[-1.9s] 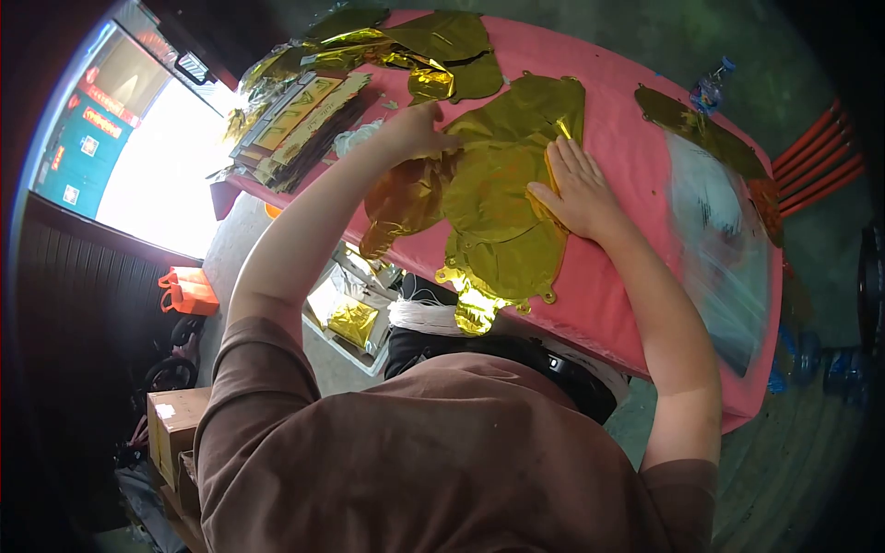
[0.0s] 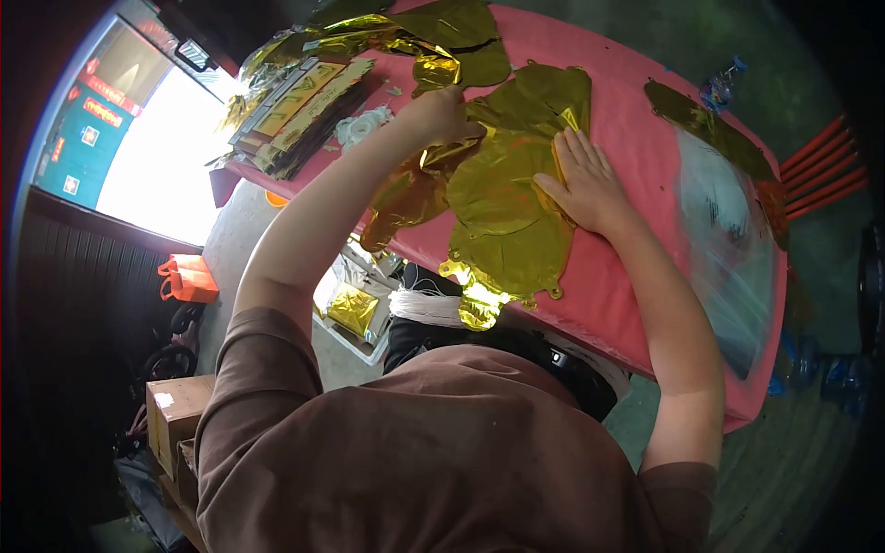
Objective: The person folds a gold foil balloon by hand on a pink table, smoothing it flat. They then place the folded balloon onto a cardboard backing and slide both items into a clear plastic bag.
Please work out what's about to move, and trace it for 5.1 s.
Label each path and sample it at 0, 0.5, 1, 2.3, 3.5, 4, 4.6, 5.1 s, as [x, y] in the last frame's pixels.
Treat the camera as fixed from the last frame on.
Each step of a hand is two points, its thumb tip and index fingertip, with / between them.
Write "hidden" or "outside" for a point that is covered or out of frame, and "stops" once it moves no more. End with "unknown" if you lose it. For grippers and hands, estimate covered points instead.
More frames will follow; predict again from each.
gold foil balloon: [506, 187] [509, 187] [511, 186] [509, 188] [494, 187] [527, 193] stops
left hand: [477, 132]/[459, 99] [483, 127]/[468, 89] [498, 115]/[480, 89] [497, 169]/[497, 148] [420, 154]/[406, 144] [533, 191]/[526, 173] [498, 151]/[504, 131] [501, 165]/[502, 139]

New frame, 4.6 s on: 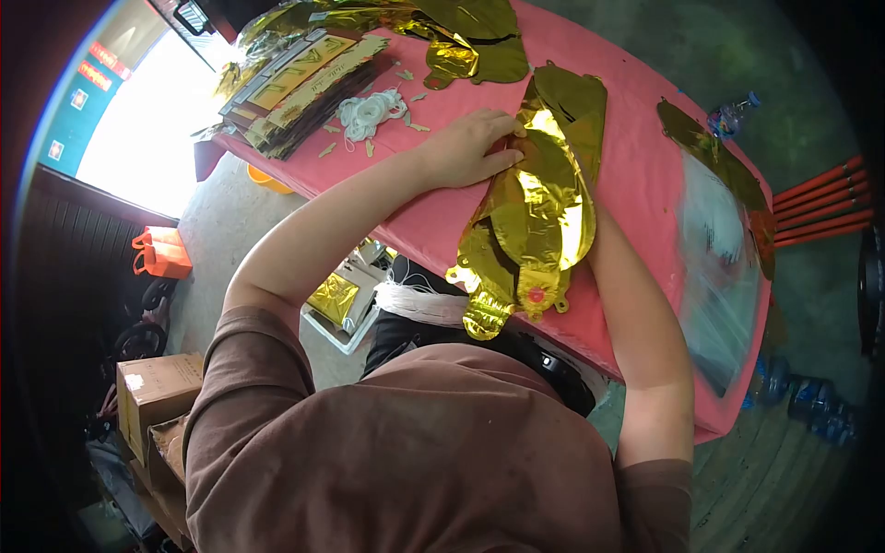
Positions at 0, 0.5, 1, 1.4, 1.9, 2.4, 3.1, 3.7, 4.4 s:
gold foil balloon: [539, 194] [536, 193] [536, 191] [535, 194] [532, 218] [529, 251] [534, 248] [546, 165] [547, 163]
left hand: [514, 155]/[522, 134] [515, 169]/[519, 142] [514, 167]/[519, 144] [519, 125]/[521, 108] [470, 200]/[504, 189] [473, 273]/[509, 250] [473, 246]/[495, 239] [506, 167]/[495, 175] [512, 179]/[515, 151]
right hand: [551, 132]/[519, 129] [559, 136]/[562, 103] [541, 191]/[544, 149] unknown

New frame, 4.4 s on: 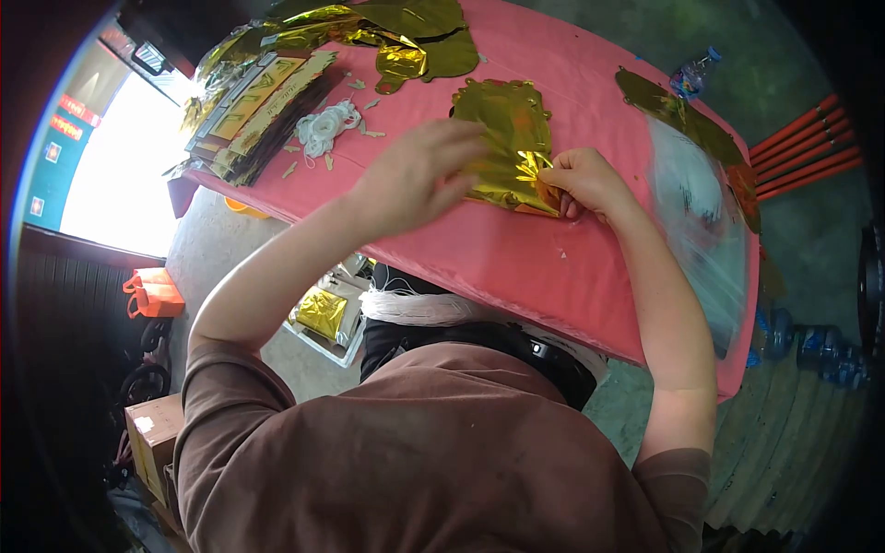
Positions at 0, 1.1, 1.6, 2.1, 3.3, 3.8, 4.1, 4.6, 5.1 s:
left hand: [467, 169]/[467, 141] [475, 220]/[491, 175] [474, 220]/[491, 174] [445, 172]/[456, 146] [464, 148]/[458, 108] [460, 147]/[454, 119] [449, 189]/[444, 180] [444, 188]/[434, 193] [437, 198]/[424, 186]
right hand: [541, 176]/[550, 189] [520, 186]/[515, 149] stops

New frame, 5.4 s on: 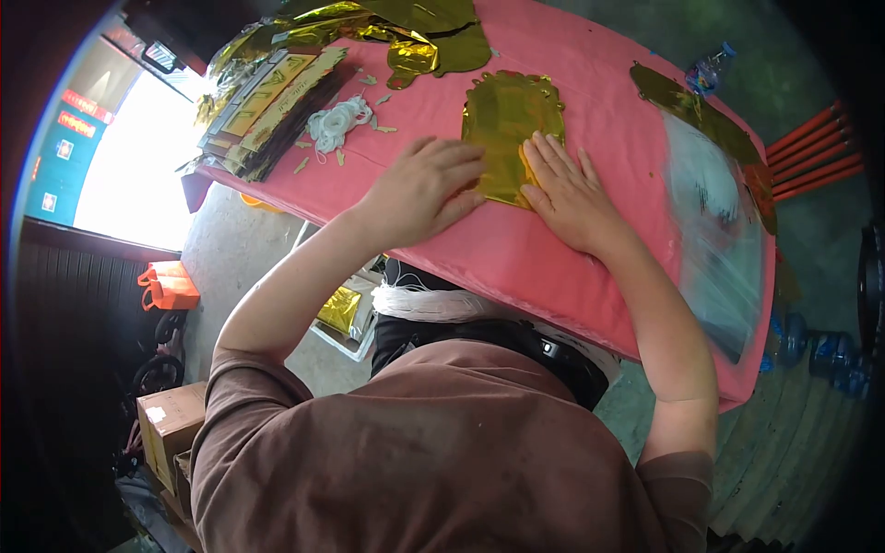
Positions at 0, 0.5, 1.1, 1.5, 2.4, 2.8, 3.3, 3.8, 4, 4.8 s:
gold foil balloon: [510, 140] [508, 137] [509, 136] [510, 137] [509, 136] [522, 149] [530, 174] [530, 173] [528, 174] [524, 186]
left hand: [473, 191]/[478, 160] [449, 137]/[456, 125] [463, 119]/[464, 115] [471, 117]/[461, 110] [481, 102]/[465, 95] [480, 104]/[473, 98] [495, 112]/[489, 106] [494, 134]/[481, 137] [496, 134]/[487, 134] [488, 150]/[484, 141]

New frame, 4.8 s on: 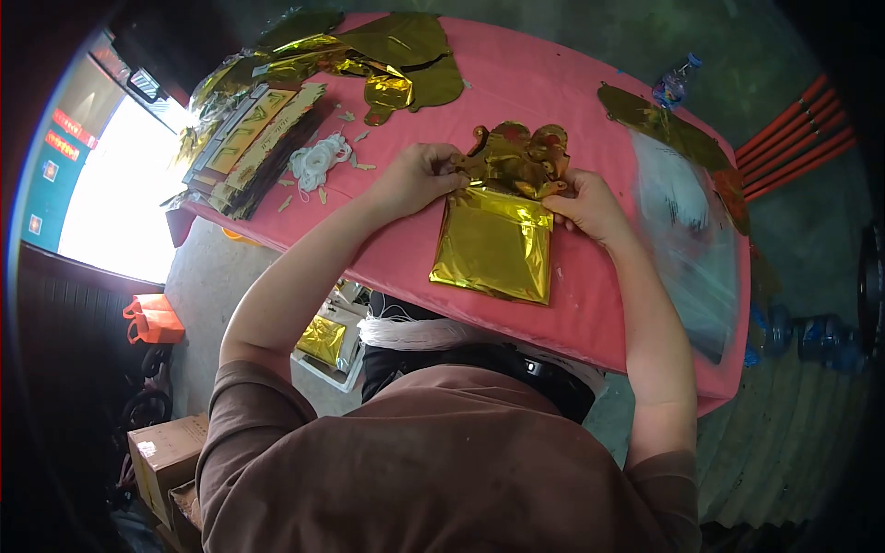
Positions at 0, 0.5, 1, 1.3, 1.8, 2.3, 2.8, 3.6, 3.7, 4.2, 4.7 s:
gold foil balloon: [499, 217] [498, 250] [501, 229] [504, 217] [503, 242] [508, 251] [509, 254] [496, 254] stops
left hand: [464, 184]/[459, 176] [443, 199]/[461, 189] [463, 183]/[461, 168] [463, 185]/[450, 177] [456, 193]/[454, 184] [469, 262]/[484, 240] [472, 281]/[489, 252] [458, 282]/[478, 241] [443, 247]/[461, 219] [469, 265]/[498, 232] [465, 291]/[502, 236]
right hand: [544, 201]/[540, 190] [553, 221]/[553, 216] [552, 201]/[545, 187] [550, 204]/[544, 190] [555, 214]/[555, 203] [559, 222]/[557, 215] [583, 231]/[581, 224] [520, 264]/[521, 210] stops

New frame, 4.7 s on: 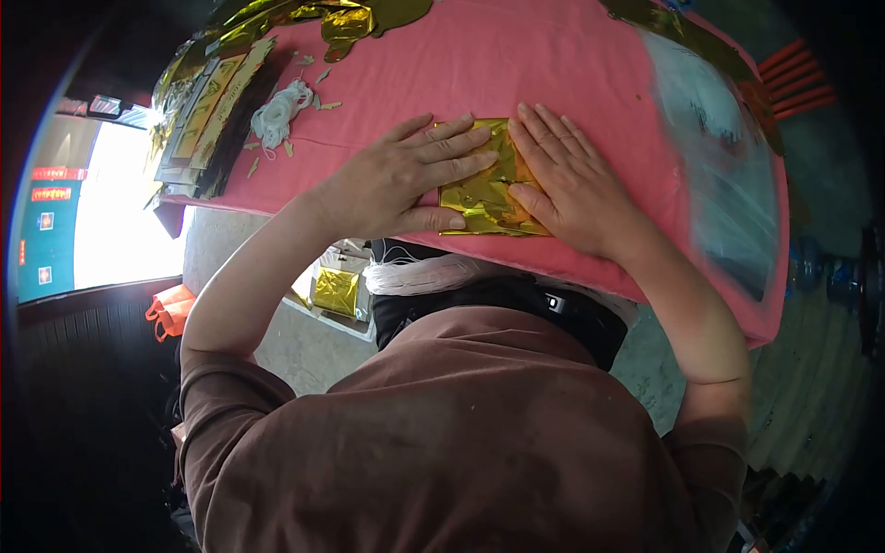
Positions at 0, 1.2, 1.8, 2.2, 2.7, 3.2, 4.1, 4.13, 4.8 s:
gold foil balloon: [492, 177] [493, 176] [491, 184] [495, 183] [506, 73] [529, 89] [521, 106] stops
left hand: [459, 225]/[496, 153] [449, 245]/[480, 163] [461, 232]/[483, 203] [477, 225]/[492, 200] [451, 93]/[463, 81] [463, 84]/[485, 84] [239, 93]/[234, 90] [236, 101]/[231, 99] [238, 97]/[229, 105]

